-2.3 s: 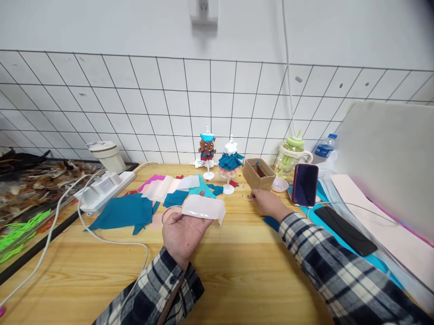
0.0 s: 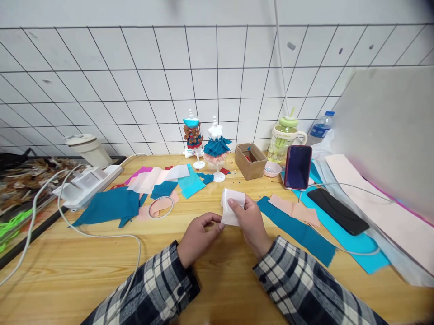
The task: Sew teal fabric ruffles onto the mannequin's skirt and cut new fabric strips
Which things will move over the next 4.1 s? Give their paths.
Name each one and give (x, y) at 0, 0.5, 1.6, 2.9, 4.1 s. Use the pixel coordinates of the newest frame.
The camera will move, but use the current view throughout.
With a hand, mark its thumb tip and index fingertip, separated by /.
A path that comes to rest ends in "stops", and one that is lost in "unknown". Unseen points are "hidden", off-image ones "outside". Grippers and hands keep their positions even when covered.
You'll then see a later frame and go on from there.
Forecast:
pale pink fabric strip: (233, 207) (230, 211) (213, 211) (215, 208) (217, 207)
left hand: (226, 226)/(226, 226) (223, 226)/(223, 228) (217, 218)/(216, 222) (213, 218)/(215, 220) (211, 219)/(215, 219)
right hand: (230, 199)/(230, 197) (233, 195)/(232, 199) (220, 217)/(219, 220) (220, 218)/(216, 218) (219, 220)/(215, 218)

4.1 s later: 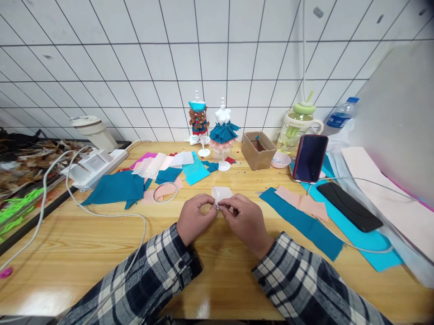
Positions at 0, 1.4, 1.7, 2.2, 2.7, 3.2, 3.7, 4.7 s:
pale pink fabric strip: (221, 194) (218, 194) (219, 194) (234, 220) (223, 215) (205, 190) (213, 188) (237, 213)
peach fabric strip: (302, 202) (302, 202) (302, 202) (302, 202) (302, 202) (302, 202) (302, 202) (283, 192)
white tape backing strip: hidden hidden hidden (237, 193) (248, 183) (262, 135) hidden hidden
left hand: (214, 206)/(218, 206) (217, 208)/(220, 209) (217, 208)/(221, 210) (225, 222)/(222, 226) (205, 213)/(204, 218) (193, 199)/(195, 202) (206, 198)/(208, 204) (213, 215)/(217, 212)
right hand: (222, 207)/(218, 205) (224, 205)/(223, 207) (224, 205)/(224, 207) (244, 187)/(243, 190) (253, 183)/(252, 187) (265, 139)/(264, 141) (245, 174)/(243, 183) (285, 189)/(284, 191)

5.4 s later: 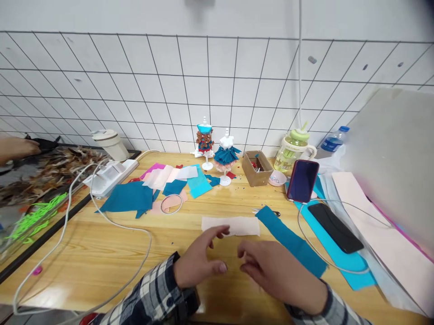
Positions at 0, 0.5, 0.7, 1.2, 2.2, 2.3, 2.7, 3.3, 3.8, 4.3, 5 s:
peach fabric strip: (252, 275) (228, 287) (232, 274) (232, 250) (235, 238) stops
left hand: (229, 263)/(228, 230) (230, 283)/(228, 275) (223, 264)/(217, 267) (206, 239)/(205, 243) (209, 235)/(205, 238) (209, 234)/(205, 238) (209, 234)/(204, 238) (208, 234)/(205, 233) (206, 232)/(205, 227) (208, 231)/(206, 230) (207, 231)/(208, 230)
right hand: (247, 260)/(243, 257) (235, 284)/(224, 277) (246, 279)/(236, 260) (257, 245)/(260, 250) (259, 232)/(263, 233) (259, 231)/(263, 233) (259, 233)/(262, 233) (259, 234)/(262, 234) (258, 234)/(262, 233) (258, 234)/(263, 233) (244, 246)/(237, 232)

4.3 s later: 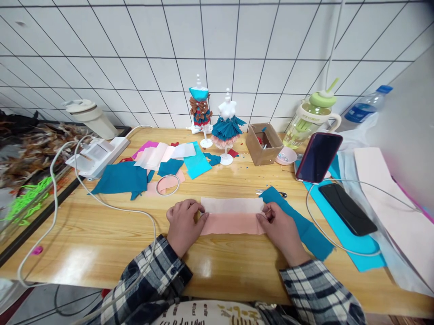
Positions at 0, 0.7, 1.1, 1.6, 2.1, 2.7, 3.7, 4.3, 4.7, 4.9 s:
peach fabric strip: (232, 224) (226, 214) stops
thin roll of double-sided tape: (168, 185) (168, 185) (168, 185) (168, 185) (168, 185) (168, 185) (167, 183) (151, 176) (154, 176) (193, 177)
left hand: (205, 213)/(203, 212) (205, 213)/(205, 211) (211, 228)/(216, 213) (225, 252)/(228, 220) (224, 250)/(227, 220) (209, 206)/(212, 191) (164, 194)/(166, 189) (154, 181)/(148, 170) (162, 185)/(158, 177) (193, 191)/(195, 189)
right hand: (259, 215)/(264, 214) (244, 230)/(237, 215) (222, 248)/(217, 220) (240, 238)/(235, 214) (256, 233)/(254, 210) (242, 220)/(240, 200) (273, 222)/(273, 205) (210, 225)/(209, 203) (214, 221)/(212, 202) (221, 207)/(219, 190)

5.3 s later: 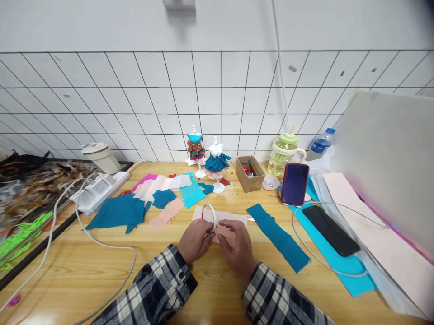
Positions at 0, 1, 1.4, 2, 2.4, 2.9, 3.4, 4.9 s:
thin roll of double-sided tape: (209, 218) (211, 223) (210, 223) (211, 224) (207, 223) (202, 216) (164, 204) (163, 208)
piece of white double-sided tape: hidden hidden hidden hidden (225, 228) (228, 242) (234, 235) (209, 236)
left hand: (211, 235)/(213, 235) (215, 240)/(218, 233) (215, 240)/(218, 232) (214, 240)/(217, 234) (205, 237)/(212, 232) (199, 227)/(204, 225) (167, 209)/(166, 205) (193, 231)/(197, 226)
right hand: (222, 237)/(222, 226) (221, 234)/(223, 230) (221, 234)/(224, 224) (223, 235)/(225, 236) (232, 226)/(236, 223) (224, 240)/(224, 240) (231, 235)/(233, 238) (215, 237)/(211, 239)

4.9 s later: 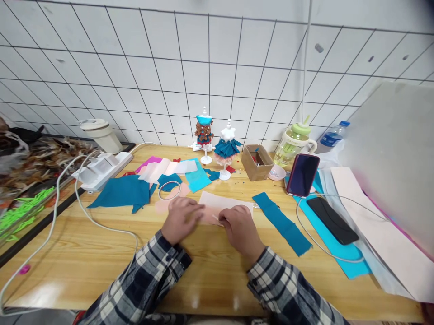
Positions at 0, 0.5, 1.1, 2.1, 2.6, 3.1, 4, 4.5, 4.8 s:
piece of white double-sided tape: (217, 218) (200, 218) (199, 218) (202, 219) (204, 219) (205, 220) (211, 219) stops
left hand: (201, 213)/(204, 209) (198, 212)/(198, 210) (197, 213)/(198, 213) (199, 215)/(197, 212) (199, 215)/(197, 212) (198, 215)/(197, 212) (175, 198)/(174, 195) (173, 198)/(172, 198) (168, 191)/(167, 185)
right hand: (222, 220)/(219, 222) (206, 214)/(202, 212) (205, 216)/(204, 212) (211, 217)/(211, 214) (216, 218)/(215, 214) (217, 221)/(223, 214) (228, 233)/(220, 218) (228, 232)/(223, 223) (228, 232)/(223, 223)

